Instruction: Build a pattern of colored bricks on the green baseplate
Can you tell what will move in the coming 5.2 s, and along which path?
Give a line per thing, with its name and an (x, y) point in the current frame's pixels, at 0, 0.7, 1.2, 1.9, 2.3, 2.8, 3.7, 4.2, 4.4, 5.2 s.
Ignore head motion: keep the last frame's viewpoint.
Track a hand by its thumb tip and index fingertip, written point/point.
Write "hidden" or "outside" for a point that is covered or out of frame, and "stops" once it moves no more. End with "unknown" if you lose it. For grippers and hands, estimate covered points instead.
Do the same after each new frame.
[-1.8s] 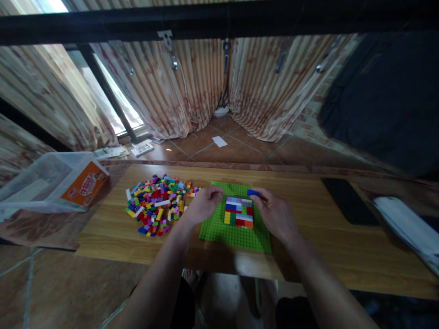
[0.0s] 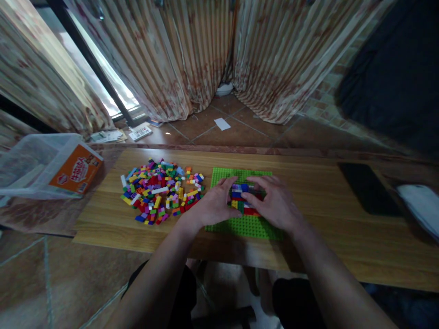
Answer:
light blue brick: hidden hidden hidden hidden hidden hidden hidden (222, 188) (231, 189) (240, 187)
left hand: (241, 215)/(239, 179) (240, 216)/(239, 180) (241, 217)/(240, 181) (240, 216)/(239, 181) (245, 217)/(243, 181) (248, 218)/(240, 178) (176, 177)/(182, 176) (220, 188)/(227, 189) (231, 190)/(235, 189) (239, 183)/(243, 186)
right hand: (244, 194)/(244, 182) (240, 195)/(239, 187) (240, 194)/(239, 186) (240, 195)/(238, 186) (244, 188)/(243, 180) (238, 191)/(238, 177) (233, 192)/(237, 179) (246, 180)/(244, 169) (255, 175)/(252, 166) (252, 184)/(249, 174)

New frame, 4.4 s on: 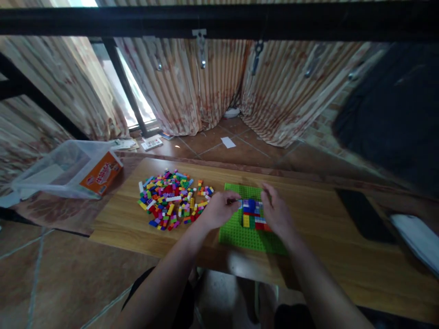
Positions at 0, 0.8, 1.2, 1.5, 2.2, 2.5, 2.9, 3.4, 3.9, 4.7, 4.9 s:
small yellow brick: hidden hidden hidden hidden hidden hidden hidden hidden (162, 186) (231, 202) (232, 203)
left hand: (240, 204)/(243, 204) (247, 198)/(250, 202) (247, 199)/(250, 204) (247, 201)/(250, 204) (234, 196)/(239, 193) (221, 190)/(226, 187) (151, 195)/(157, 195) (149, 192)/(152, 189) (161, 186)/(164, 189) (231, 199)/(229, 203) (235, 204)/(231, 207)
right hand: (263, 192)/(259, 184) (259, 200)/(256, 191) (249, 206)/(246, 199) (249, 206)/(246, 201) (253, 205)/(255, 193) (241, 215)/(241, 200) (244, 213)/(244, 200) (243, 212)/(244, 201) (242, 211)/(241, 200) (228, 206)/(224, 200) (229, 208)/(228, 205)

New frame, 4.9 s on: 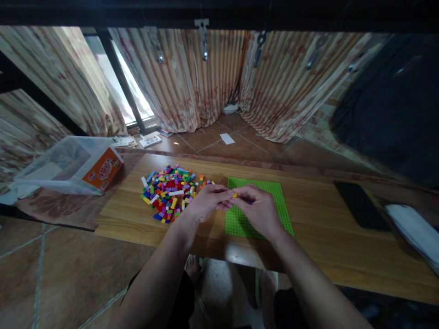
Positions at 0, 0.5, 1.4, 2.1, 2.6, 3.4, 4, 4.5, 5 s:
small yellow brick: (235, 195) (237, 194) (217, 196) (198, 193) hidden hidden hidden hidden hidden
left hand: (238, 194)/(233, 198) (236, 193)/(233, 197) (196, 194)/(202, 191) (157, 180)/(162, 180) (150, 175)/(149, 169) (155, 174)/(164, 172) (153, 175)/(159, 171) (180, 180)/(183, 184) (182, 180)/(187, 189)
right hand: (231, 199)/(230, 196) (235, 199)/(237, 194) (217, 197)/(212, 195) (198, 194)/(197, 190) (162, 168)/(160, 167) (169, 170)/(167, 175) (177, 178)/(176, 173) (177, 177)/(180, 170) (178, 182)/(183, 183)

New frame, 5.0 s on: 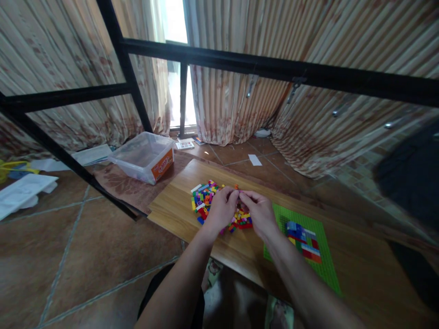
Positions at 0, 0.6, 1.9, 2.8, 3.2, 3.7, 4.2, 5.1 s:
left hand: (238, 192)/(239, 201) (233, 196)/(236, 203) (231, 191)/(232, 201) (222, 195)/(225, 201) (227, 195)/(228, 198) (232, 194)/(235, 196) (229, 199)/(233, 198) (223, 199)/(226, 198)
right hand: (239, 193)/(238, 194) (241, 202)/(237, 201) (238, 196)/(236, 198) (232, 195)/(225, 194) (232, 192)/(229, 191) (229, 194)/(228, 193) (239, 198)/(237, 197) (246, 203)/(241, 201)

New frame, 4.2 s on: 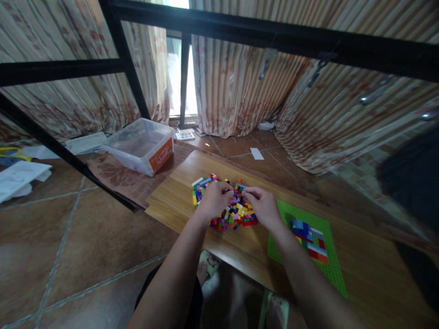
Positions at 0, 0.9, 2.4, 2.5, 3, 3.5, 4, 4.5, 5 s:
left hand: (233, 194)/(237, 194) (227, 194)/(230, 193) (223, 185)/(224, 190) (227, 185)/(226, 190) (224, 195)/(224, 199) (213, 190)/(214, 195) (210, 186)/(211, 193) (220, 186)/(221, 187) (235, 181)/(233, 187)
right hand: (243, 194)/(241, 192) (250, 198)/(245, 196) (225, 187)/(222, 185) (226, 186)/(222, 184) (236, 194)/(233, 192) (223, 188)/(218, 186) (224, 189)/(221, 185) (228, 188)/(224, 183) (234, 181)/(233, 177)

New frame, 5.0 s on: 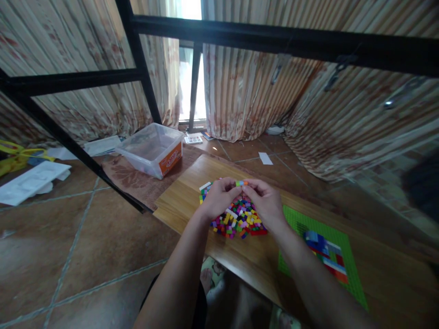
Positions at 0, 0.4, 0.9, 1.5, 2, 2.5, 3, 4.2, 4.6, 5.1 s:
lime green brick: (238, 184) (236, 186) (236, 186) (236, 187) (241, 189) (243, 192) (269, 212) hidden (316, 233) (315, 233)
left hand: (244, 187)/(241, 193) (242, 188)/(242, 192) (233, 187)/(232, 188) (238, 193)/(242, 189) (242, 194)/(246, 192) (248, 194)/(249, 192) (274, 214)/(270, 208) (311, 233)/(314, 225) (314, 235)/(316, 227) (315, 235)/(318, 230)
right hand: (243, 187)/(242, 183) (242, 187)/(240, 187) (236, 193)/(233, 193) (243, 182)/(235, 185) (246, 185)/(240, 188) (254, 205)/(250, 200) (272, 219)/(268, 204) (332, 242)/(327, 234) (331, 245)/(329, 231) (342, 241)/(335, 237)

